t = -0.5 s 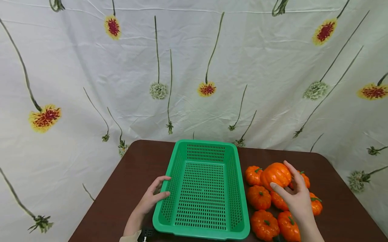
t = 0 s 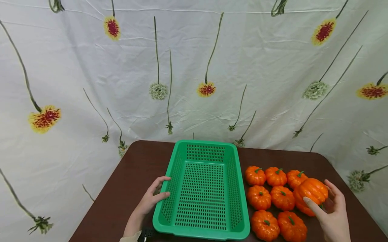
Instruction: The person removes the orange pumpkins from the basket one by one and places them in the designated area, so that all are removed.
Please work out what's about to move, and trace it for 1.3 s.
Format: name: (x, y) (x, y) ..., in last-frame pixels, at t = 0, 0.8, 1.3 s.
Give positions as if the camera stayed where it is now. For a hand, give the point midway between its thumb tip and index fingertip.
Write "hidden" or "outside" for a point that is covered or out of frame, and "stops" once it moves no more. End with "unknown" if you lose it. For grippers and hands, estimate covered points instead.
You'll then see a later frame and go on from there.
orange pumpkin: (311, 196) (326, 227) hidden
right hand: (306, 187) (316, 213) unknown

